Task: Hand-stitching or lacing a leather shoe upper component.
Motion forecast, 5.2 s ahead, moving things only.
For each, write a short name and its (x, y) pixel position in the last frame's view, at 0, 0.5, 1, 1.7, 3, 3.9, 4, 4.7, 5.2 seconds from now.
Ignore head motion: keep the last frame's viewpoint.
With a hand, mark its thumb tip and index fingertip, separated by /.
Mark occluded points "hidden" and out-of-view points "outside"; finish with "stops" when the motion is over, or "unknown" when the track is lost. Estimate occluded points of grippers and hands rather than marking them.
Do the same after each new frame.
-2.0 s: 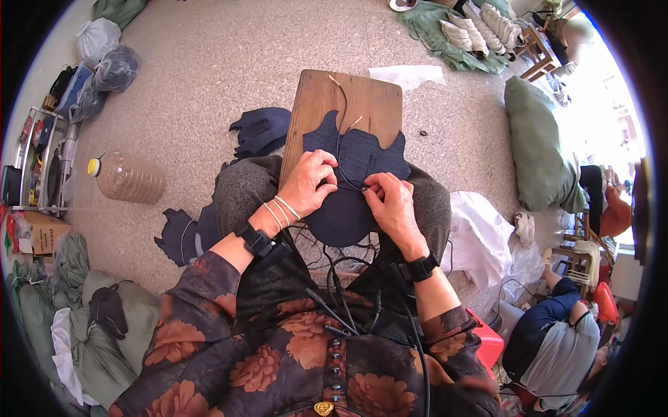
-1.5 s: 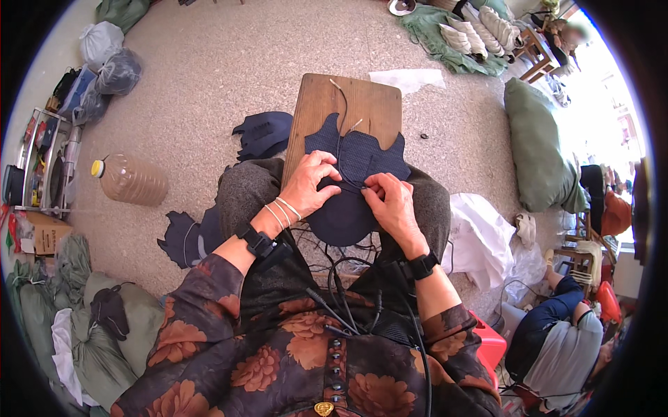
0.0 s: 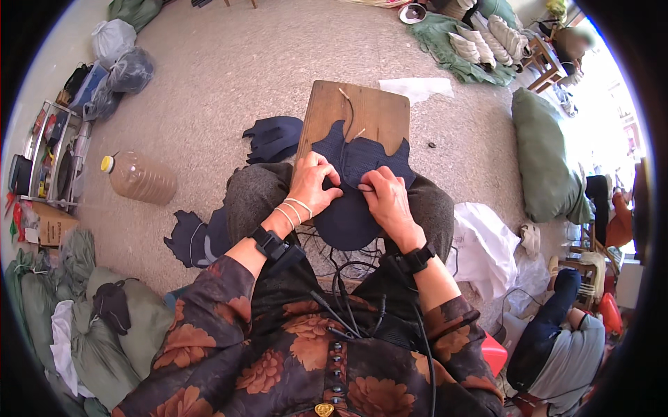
dark shoelace with pale tips: (351, 189) (356, 185) (365, 186) (370, 192) (368, 187) (365, 190) (365, 190) (354, 187) (352, 185)
left hand: (336, 194)/(334, 184) (342, 188)/(334, 184) (344, 181)/(333, 179) (356, 179)/(354, 175) (364, 188)/(366, 181) (342, 177)/(347, 174) (341, 178)/(346, 176) (302, 157)/(313, 150) (341, 100)/(332, 102)
right hand: (366, 186)/(367, 183) (374, 178)/(375, 177) (414, 143)/(407, 134) (396, 188)/(395, 187) (383, 188)/(382, 186) (385, 181)/(383, 178) (385, 182)/(383, 178) (376, 175)/(379, 161) (380, 172)/(375, 169)

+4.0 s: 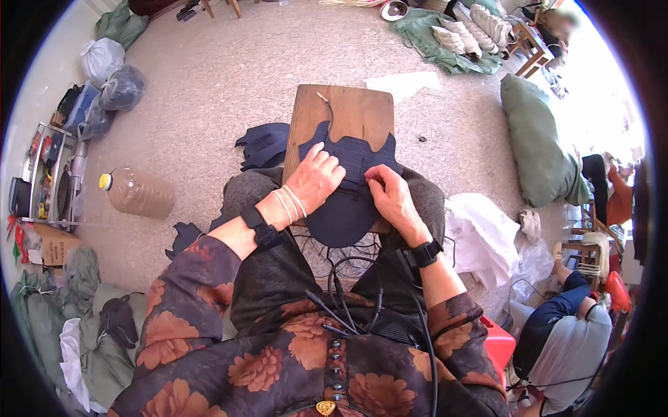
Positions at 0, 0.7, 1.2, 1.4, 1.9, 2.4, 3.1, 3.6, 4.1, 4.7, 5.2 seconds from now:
dark shoelace with pale tips: (353, 188) (341, 186) (341, 184) (342, 187) (344, 186) (338, 188) (337, 187) (337, 187) (336, 185) (348, 185) (345, 184)
left hand: (329, 178)/(334, 175) (287, 160)/(297, 153) (323, 102)/(315, 104) (328, 103)/(318, 105) (312, 163)/(318, 154) (318, 179)/(316, 179) (313, 176)/(311, 176) (323, 180)/(323, 180) (324, 178)/(321, 177) (326, 180)/(324, 181) (328, 180)/(326, 181)
right hand: (373, 179)/(371, 175) (362, 172)/(363, 158) (366, 168)/(361, 166) (365, 169)/(363, 169) (369, 165)/(366, 165) (352, 181)/(348, 176) (354, 177)/(350, 174) (354, 176)/(349, 174) (343, 161)/(343, 158) (371, 157)/(375, 148) (358, 187)/(359, 175)

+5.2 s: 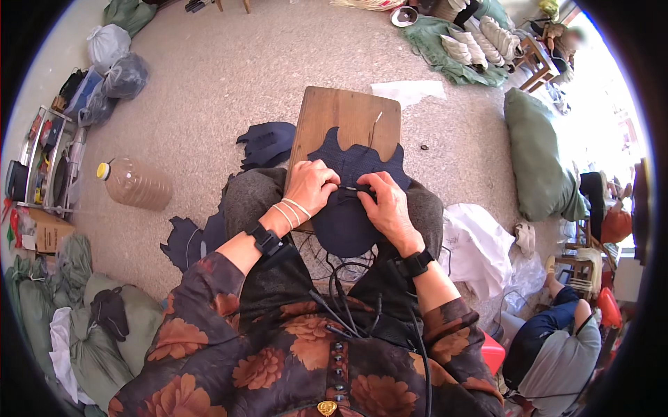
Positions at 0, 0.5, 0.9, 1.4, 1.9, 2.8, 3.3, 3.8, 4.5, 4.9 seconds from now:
dark shoelace with pale tips: (351, 190) (346, 188) (347, 190) (345, 188) (353, 189) (336, 186) (337, 185) (350, 192) (357, 192) (343, 184)
left hand: (333, 185)/(332, 186) (336, 185)/(335, 180) (335, 186)/(333, 184) (335, 186)/(332, 182) (343, 186)/(341, 184) (327, 183)/(326, 179) (328, 183)/(327, 180) (325, 177)/(325, 180) (358, 187)/(363, 185) (326, 155)/(330, 155)
right hand: (363, 194)/(365, 182) (353, 187)/(356, 186) (357, 192)/(362, 189) (353, 189)/(358, 184) (367, 191)/(366, 188) (345, 185)/(347, 182) (346, 186)/(349, 183) (422, 206)/(425, 204) (371, 182)/(376, 183) (351, 161)/(362, 165)

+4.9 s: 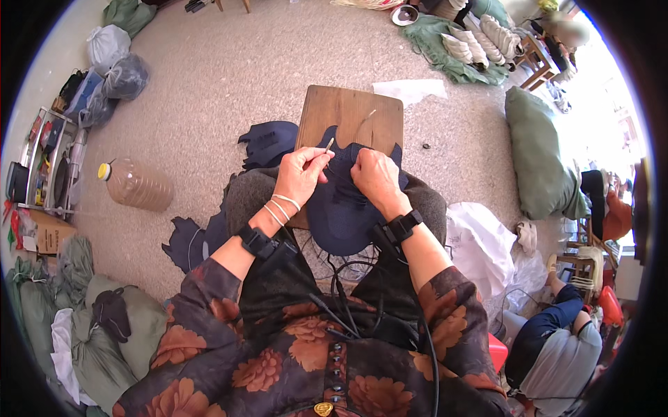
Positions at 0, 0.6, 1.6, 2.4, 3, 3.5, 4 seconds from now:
left hand: (327, 155)/(331, 155) (348, 162)/(353, 163) (320, 165)/(318, 172) (348, 179)/(348, 170) (347, 180)/(349, 170) (351, 181)/(351, 170) (350, 175)/(348, 171)
right hand: (352, 161)/(363, 165) (360, 170)/(364, 169) (415, 172)/(416, 164) (376, 179)/(377, 179) (367, 176)/(371, 176) (371, 178)/(374, 179) (369, 182)/(372, 180)

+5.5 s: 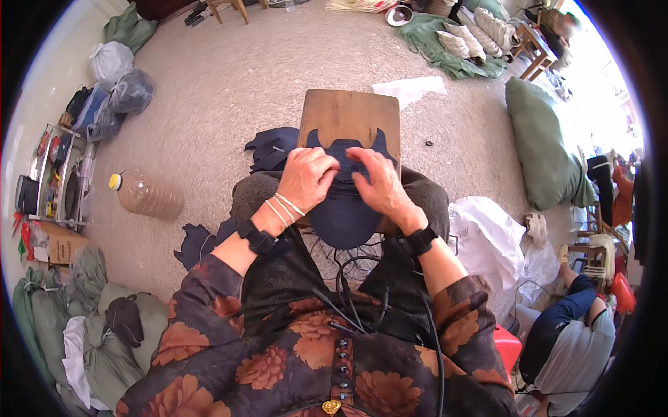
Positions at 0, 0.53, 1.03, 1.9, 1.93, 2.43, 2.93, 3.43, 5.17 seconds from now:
left hand: (334, 171)/(332, 168) (287, 151)/(278, 145) (310, 160)/(313, 155) (324, 179)/(324, 177) (324, 179)/(324, 177) (323, 178)/(322, 175) (323, 173)/(321, 172) (325, 173)/(323, 171) (333, 181)/(325, 176)
right hand: (359, 170)/(356, 149) (366, 164)/(359, 163) (362, 164)/(359, 162) (349, 167)/(350, 165) (349, 167)/(350, 166) (350, 170)/(352, 166) (353, 173)/(351, 169) (345, 173)/(346, 173) (386, 166)/(386, 166)

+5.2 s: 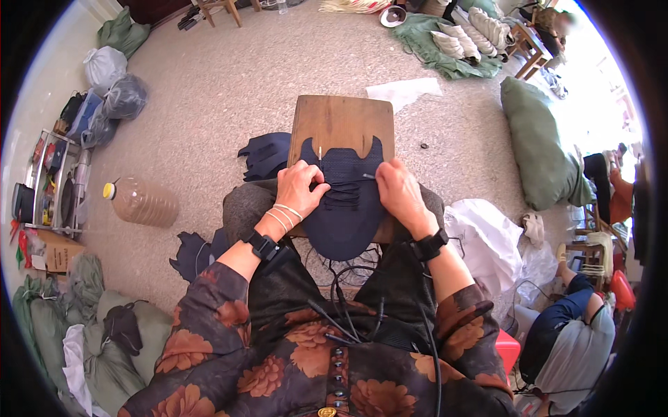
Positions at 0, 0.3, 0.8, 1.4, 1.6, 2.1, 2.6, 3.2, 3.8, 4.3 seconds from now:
dark shoelace with pale tips: (343, 191) (352, 188) (353, 185) (356, 184) (357, 184) (354, 185) (359, 180) (341, 188) (341, 185) (335, 184)
left hand: (328, 189)/(320, 184) (346, 178)/(346, 170) (348, 180)/(349, 170) (351, 178)/(351, 169) (350, 178)/(349, 170) (348, 172)/(350, 170) (352, 170)/(349, 169) (326, 172)/(326, 172) (302, 167)/(311, 155) (318, 185)/(316, 179)
right hand: (382, 174)/(382, 173) (382, 178)/(382, 174) (375, 176)/(373, 171) (370, 175)/(372, 175) (370, 174)/(373, 174) (372, 168)/(366, 167) (371, 170)/(364, 167) (370, 170)/(367, 167) (366, 172)/(362, 168) (351, 180)/(349, 178)

